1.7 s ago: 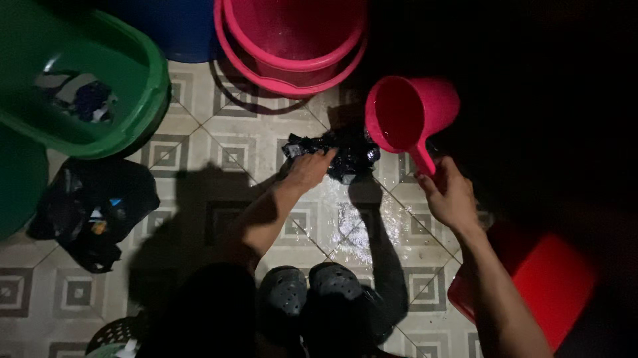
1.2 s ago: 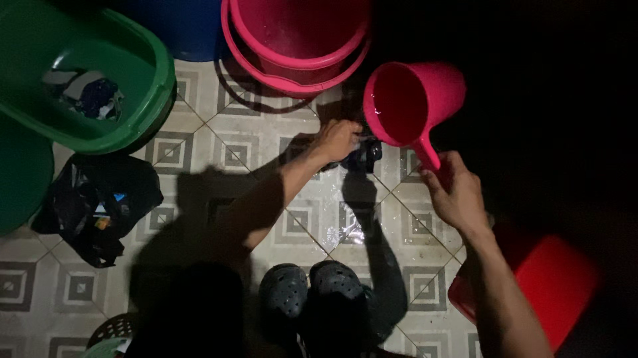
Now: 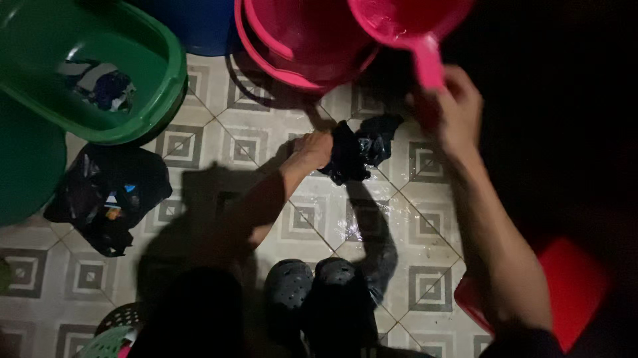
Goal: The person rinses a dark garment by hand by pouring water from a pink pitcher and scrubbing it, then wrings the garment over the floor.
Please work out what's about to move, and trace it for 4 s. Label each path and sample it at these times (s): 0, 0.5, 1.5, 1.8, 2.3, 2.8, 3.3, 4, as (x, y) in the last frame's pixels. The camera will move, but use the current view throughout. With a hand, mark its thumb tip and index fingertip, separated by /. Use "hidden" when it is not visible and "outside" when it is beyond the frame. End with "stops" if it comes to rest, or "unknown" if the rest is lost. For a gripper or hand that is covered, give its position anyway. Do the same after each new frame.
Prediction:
pink plastic pitcher: (409, 18) (324, 27) stops
black garment with gray waistband: (344, 159) (346, 164) (356, 144) (357, 143) (371, 167) (369, 171) (323, 164) (297, 133)
dark garment with lettered waistband: (368, 147) (365, 149) (371, 140) (374, 138) (363, 146) (360, 143) (353, 150) (405, 138)
dark gray-blue garment: (384, 127) (384, 127) (393, 122) (395, 121) (393, 130) (392, 130) (384, 133) (384, 133)
left hand: (327, 156)/(326, 146) (345, 146)/(348, 139) (368, 141)/(368, 149) (378, 133)/(378, 143) (363, 150)/(350, 151) (365, 156)/(359, 165) (310, 135)/(305, 130) (370, 150)/(367, 129)
right hand: (431, 88)/(429, 76) (369, 70)/(364, 62) (379, 145)/(382, 151) (390, 138)/(384, 142) (395, 149)/(384, 147) (381, 159)/(371, 164) (362, 159)/(371, 155) (428, 132)/(419, 119)

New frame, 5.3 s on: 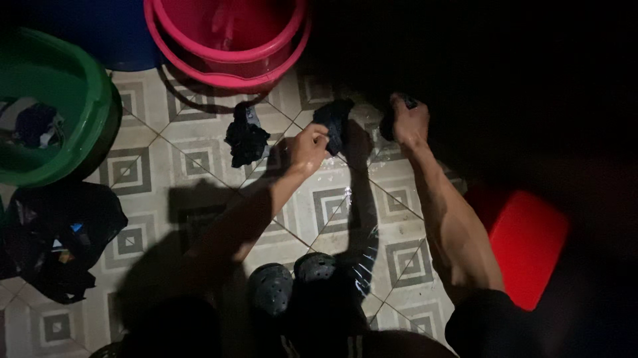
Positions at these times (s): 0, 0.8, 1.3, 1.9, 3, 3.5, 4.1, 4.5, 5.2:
pink plastic pitcher: (237, 22) (237, 22) (237, 22) (237, 22) (237, 22) (237, 22) (237, 22) (215, 52) (221, 24)
dark garment with lettered waistband: (397, 117) (263, 175) (221, 190) (229, 197) stops
dark gray-blue garment: (334, 121) (320, 140) (326, 132) (346, 143) (348, 128) (330, 128) (304, 167) (244, 183) (238, 183)
left hand: (324, 137)/(326, 132) (286, 168)/(270, 150) (292, 165)/(274, 139) (324, 127)/(325, 122) (347, 124)/(344, 122) (340, 115)/(323, 110) (314, 152)/(305, 149) (258, 173)/(242, 161) (258, 150)/(256, 136)
right hand: (396, 97)/(396, 113) (323, 160)/(333, 145) (356, 124)/(348, 119) (379, 127)/(364, 128) (365, 93)/(360, 103) (368, 116)/(348, 124) (346, 130)/(350, 125) (223, 70)/(247, 65) (294, 81)/(305, 88)

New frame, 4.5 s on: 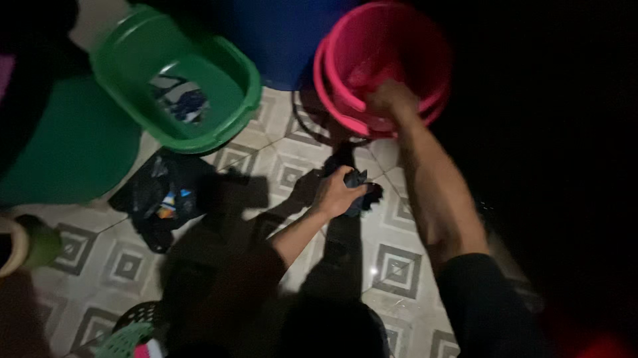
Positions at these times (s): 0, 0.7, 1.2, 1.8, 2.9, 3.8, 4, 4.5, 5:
pink plastic pitcher: (375, 76) (406, 56) (458, 80) (471, 86) (428, 46) (375, 80) stops
dark gray-blue garment: (355, 189) (353, 186) (401, 176) (409, 166) (382, 178) (427, 170) (413, 183) (429, 180) (445, 186)
left hand: (363, 185)/(350, 170) (373, 165)/(374, 153) (430, 155)/(431, 143) (425, 143)/(430, 136) (408, 145)/(413, 141) (432, 163)/(430, 153) (406, 162)/(406, 153) (428, 155)/(427, 160) (446, 156)/(441, 165)
right hand: (366, 91)/(386, 93) (432, 116)/(438, 125) (445, 144)/(451, 154) (465, 147)/(458, 163) (455, 107)/(444, 119) (424, 170)/(393, 176) (431, 173)/(416, 170) (444, 164)/(438, 164) (469, 175)/(427, 168)

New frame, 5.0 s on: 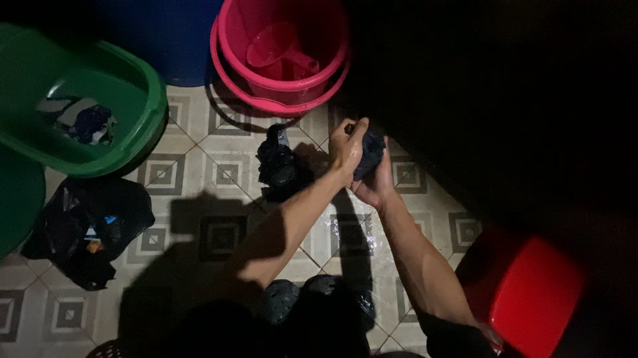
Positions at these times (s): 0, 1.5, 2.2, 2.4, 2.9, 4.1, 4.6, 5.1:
dark garment with lettered waistband: (284, 179) (284, 179) (284, 179) (284, 179) hidden (328, 150) (391, 164) (395, 128)
dark gray-blue garment: (369, 152) (353, 142) (398, 132) (391, 134) (269, 165) (112, 131) stops
left hand: (363, 123)/(362, 132) (344, 115)/(336, 119) (313, 132)/(318, 131) (323, 140)/(325, 134) (246, 178)/(238, 158) (321, 162)/(321, 128) (384, 173)/(390, 144) (388, 139)/(385, 125)
right hand: (387, 137)/(350, 139) (359, 127)/(357, 114) (406, 118)/(404, 123) (400, 117)/(400, 119) (288, 161)/(285, 161) (376, 146)/(362, 128) (401, 141)/(394, 132) (410, 94)/(401, 105)

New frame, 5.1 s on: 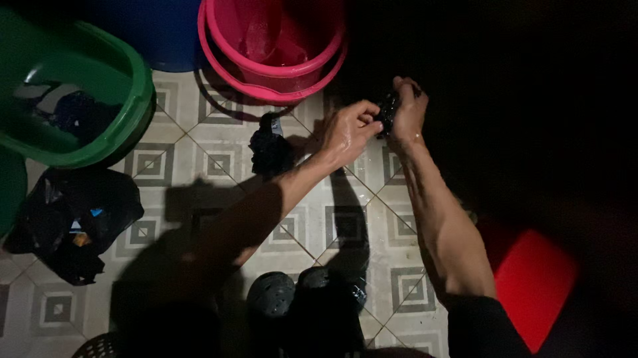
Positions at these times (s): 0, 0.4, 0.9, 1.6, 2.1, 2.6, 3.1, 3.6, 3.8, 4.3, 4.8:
black garment with gray waistband: (269, 147) (269, 147) (269, 147) (269, 147) (269, 147) (262, 154) (339, 155) (355, 151) (359, 146) (359, 139) (363, 140)
dark garment with lettered waistband: (387, 113) (375, 114) (340, 114) (306, 125) (131, 101) (76, 115) stops
left hand: (379, 127)/(376, 112) (370, 113)/(360, 105) (349, 120)/(342, 111) (313, 121)/(299, 114) (120, 127)/(84, 107) (235, 176)/(236, 172) (303, 163)/(309, 143) (335, 137)/(359, 120) (349, 129)/(362, 119) (351, 139)/(351, 110) (369, 138)/(359, 105)
right hand: (401, 81)/(392, 92) (406, 88)/(383, 86) (422, 104)/(404, 97) (320, 134)/(317, 128) (140, 102)/(127, 89) (275, 166)/(264, 152) (375, 132)/(347, 128) (379, 154)/(363, 154) (378, 148)/(350, 144) (378, 146)/(373, 123) (373, 114)/(370, 116)

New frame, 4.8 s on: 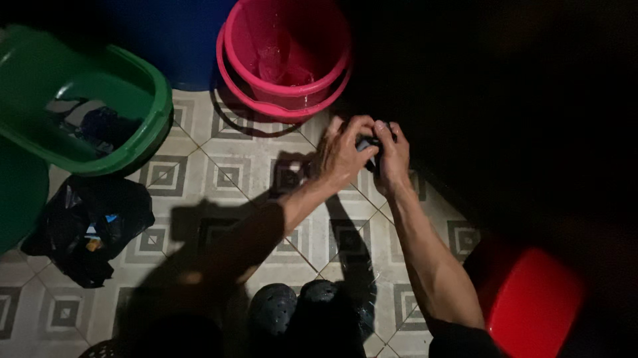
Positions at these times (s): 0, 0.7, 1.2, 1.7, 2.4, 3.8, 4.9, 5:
black garment with gray waistband: (370, 152) (374, 131) (345, 119) (350, 134) (352, 145) (252, 192) (27, 167) (27, 167)
left hand: (375, 150)/(366, 119) (374, 132)/(365, 122) (364, 109)/(342, 93) (343, 101)/(337, 109) (347, 124)/(337, 114) (234, 196)/(227, 185) (145, 277)/(132, 272) (146, 289)/(134, 285)
right hand: (379, 127)/(376, 129) (384, 111)/(380, 119) (399, 113)/(372, 99) (338, 161)/(354, 116) (381, 130)/(358, 118) (254, 182)/(250, 173) (165, 222)/(174, 223) (159, 240)/(166, 238)

